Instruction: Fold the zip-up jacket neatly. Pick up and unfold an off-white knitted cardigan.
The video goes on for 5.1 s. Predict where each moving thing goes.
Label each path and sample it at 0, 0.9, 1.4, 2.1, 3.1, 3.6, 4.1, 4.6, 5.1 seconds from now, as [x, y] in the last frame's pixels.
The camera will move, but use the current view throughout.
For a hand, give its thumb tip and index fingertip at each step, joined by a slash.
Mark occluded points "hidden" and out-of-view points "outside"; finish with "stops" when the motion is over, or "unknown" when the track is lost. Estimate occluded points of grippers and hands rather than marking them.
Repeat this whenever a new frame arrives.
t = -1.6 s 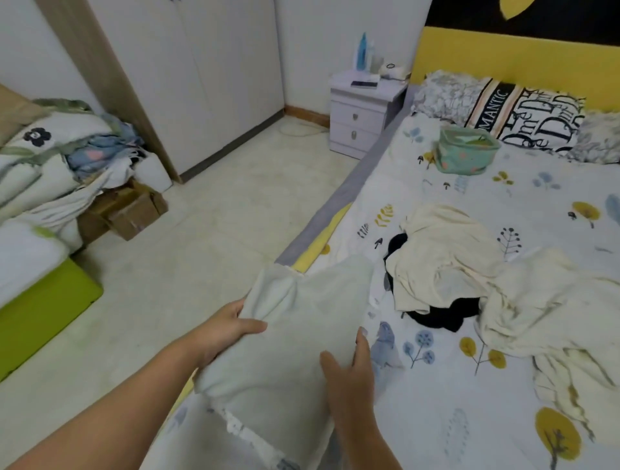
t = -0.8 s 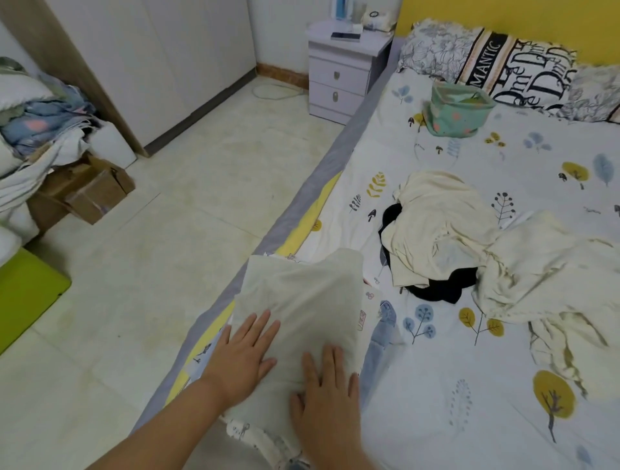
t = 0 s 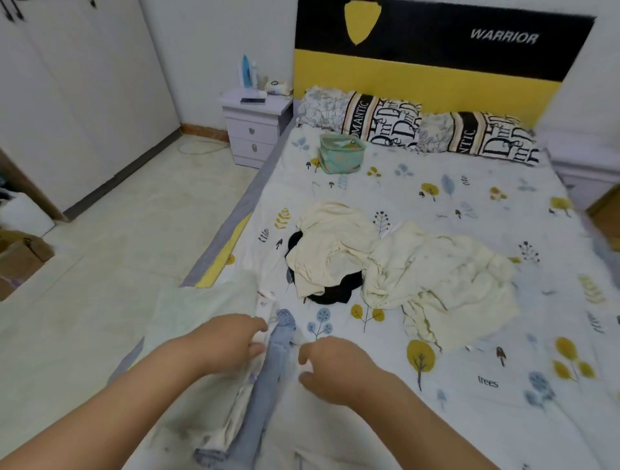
off-white knitted button cardigan: [421, 271] [421, 271] [421, 271] [413, 281] outside outside outside outside [606, 370]
left hand: [267, 338]/[272, 319] [421, 311]/[418, 299] [384, 303]/[387, 280] [396, 257]/[396, 260] outside unknown
right hand: [304, 363]/[304, 355] [493, 327]/[480, 315] [427, 285]/[423, 259] [453, 274]/[460, 273] outside unknown

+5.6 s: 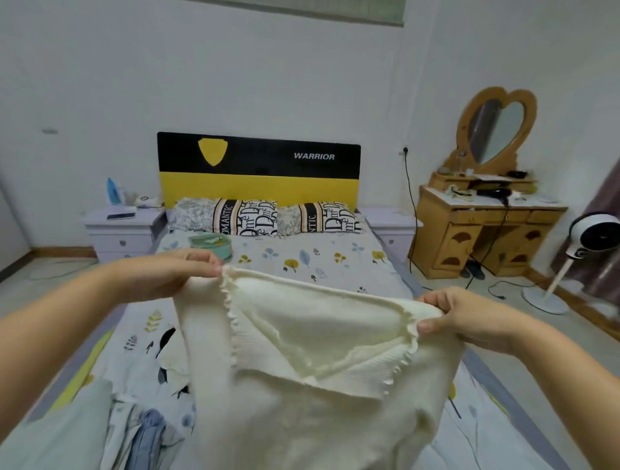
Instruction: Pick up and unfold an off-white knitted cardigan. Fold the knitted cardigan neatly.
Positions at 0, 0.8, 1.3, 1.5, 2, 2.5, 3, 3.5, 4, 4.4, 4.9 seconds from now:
off-white knitted button cardigan: [315, 402] outside outside [312, 462] [306, 450] [302, 446] [298, 440] [300, 453] [297, 444] [305, 452] [312, 458]
left hand: [226, 279]/[220, 281] [250, 334]/[236, 374] [255, 370]/[244, 389] [251, 381]/[246, 394] [259, 378]/[257, 382] [241, 382]/[236, 388] [273, 411]/[267, 392] [206, 431]/[205, 427] [231, 421]/[225, 422] [258, 438]/[266, 436] outside
right hand: [411, 328]/[412, 329] [497, 322]/[516, 352] [376, 363]/[385, 377] [354, 378]/[361, 391] [336, 369]/[338, 370] [348, 377]/[345, 378] [308, 407]/[312, 382] [297, 420]/[293, 413] [274, 451]/[269, 443] [287, 456]/[298, 447] outside

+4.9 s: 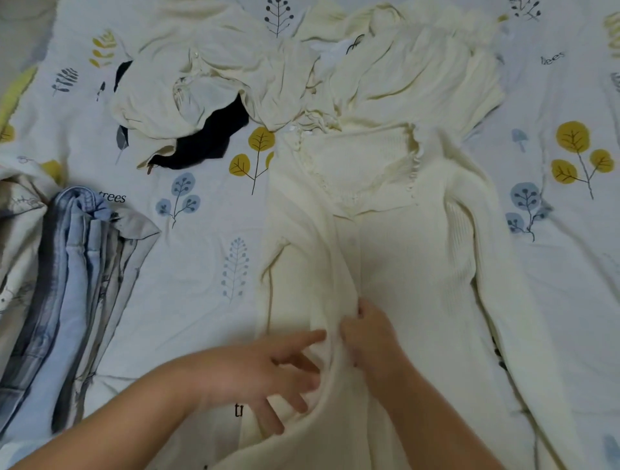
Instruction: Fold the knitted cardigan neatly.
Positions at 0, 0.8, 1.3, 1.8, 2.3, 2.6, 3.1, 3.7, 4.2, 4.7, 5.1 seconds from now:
off-white knitted button cardigan: [373, 300] [359, 298] [364, 296] [366, 299] [368, 301] [379, 302] [373, 298] [352, 297] [358, 285] [359, 277] [357, 277]
left hand: [321, 386]/[331, 340] [232, 237]/[242, 219] [300, 210]/[284, 217] [361, 288]/[348, 241] [413, 318]/[415, 289] [484, 308]/[469, 318] [371, 257]/[373, 264] [310, 272]/[305, 269] [335, 313]/[324, 308] [262, 332]/[273, 332] [244, 335]/[249, 322]
right hand: [340, 328]/[330, 309] [394, 348]/[410, 323] [448, 353]/[469, 398] [383, 355]/[399, 317] [492, 359]/[519, 327] [585, 355]/[574, 346] [394, 353]/[408, 310] [333, 378]/[319, 353] [426, 212]/[421, 177] [436, 145]/[448, 145] [426, 251]/[425, 235]

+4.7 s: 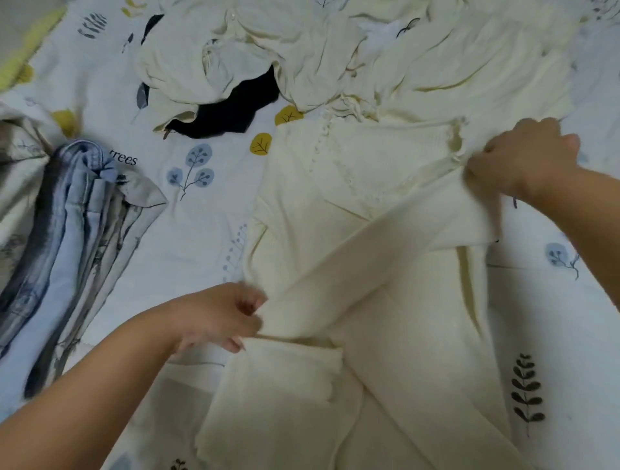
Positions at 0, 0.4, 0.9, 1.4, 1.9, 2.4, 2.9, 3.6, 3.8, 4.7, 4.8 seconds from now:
off-white knitted button cardigan: [373, 286] [369, 284] [364, 302] [364, 302] [364, 302] [360, 315] [386, 240] [375, 223] [385, 235] [384, 301] [403, 300]
left hand: [259, 330]/[271, 332] [239, 328]/[247, 316] [269, 355]/[262, 309] [285, 444]/[283, 356] [231, 461]/[272, 393] [233, 400]/[278, 381] [293, 209]/[284, 221] [282, 197]/[247, 199] [279, 195]/[270, 202] [253, 231]/[232, 229] [312, 240]/[280, 208]
right hand: [486, 154]/[499, 156] [453, 270]/[454, 252] [416, 289]/[424, 242] [427, 454]/[430, 371] outside/[434, 417] outside/[457, 445] [534, 265]/[528, 264] [454, 226]/[488, 223] [480, 228]/[490, 231] [518, 257]/[541, 257] [501, 252]/[542, 231]

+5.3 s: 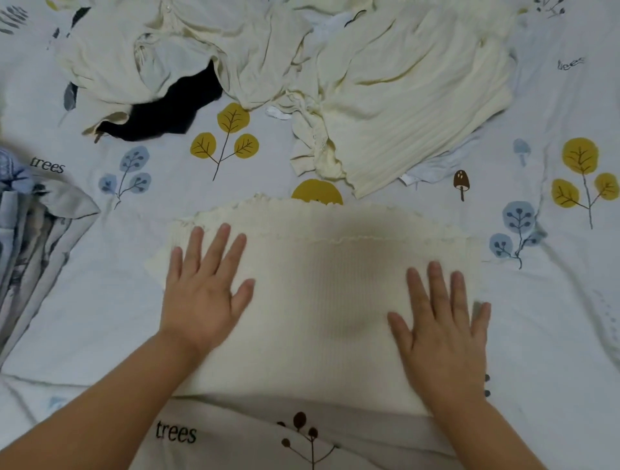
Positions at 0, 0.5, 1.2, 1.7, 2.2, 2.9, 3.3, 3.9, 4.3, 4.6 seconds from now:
off-white knitted button cardigan: [325, 305] [324, 316] [227, 302] [230, 295] [230, 295] [223, 321] [42, 288] hidden outside outside
left hand: [252, 278]/[239, 237] [290, 333]/[284, 295] [224, 261]/[222, 255] [214, 277]/[189, 224] [230, 306]/[199, 254] [189, 314]/[167, 284] outside unknown
right hand: [393, 310]/[413, 274] [436, 333]/[435, 327] [190, 325]/[211, 261] [224, 315]/[276, 268] [232, 338]/[271, 290] [245, 336]/[276, 300] [7, 357]/[129, 207] unknown

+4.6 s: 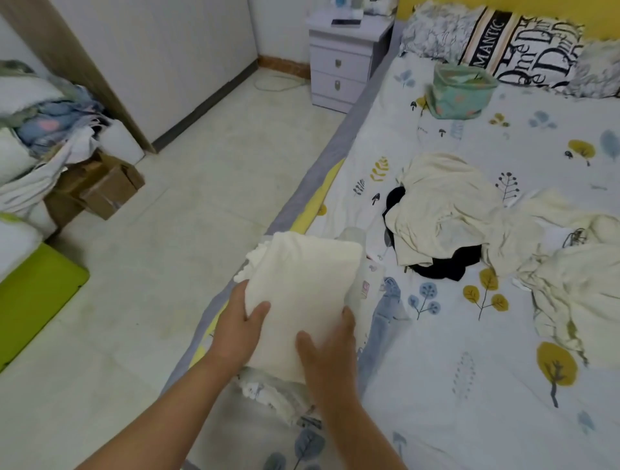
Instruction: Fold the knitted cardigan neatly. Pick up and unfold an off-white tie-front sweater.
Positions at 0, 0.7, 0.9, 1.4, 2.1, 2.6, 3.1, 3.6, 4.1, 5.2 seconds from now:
off-white tie-front sweater: [576, 286] [576, 286] [576, 286] [576, 286] [576, 286] [576, 286] [576, 286] outside outside outside
left hand: [266, 302]/[251, 279] [275, 337]/[278, 303] [280, 335]/[276, 318] [426, 357]/[414, 308] outside outside [600, 319]/[613, 287] outside/[608, 258] outside unknown
right hand: [300, 332]/[345, 304] [287, 353]/[303, 316] [315, 362]/[322, 344] [501, 411]/[485, 363] outside outside outside outside/[618, 365] outside unknown

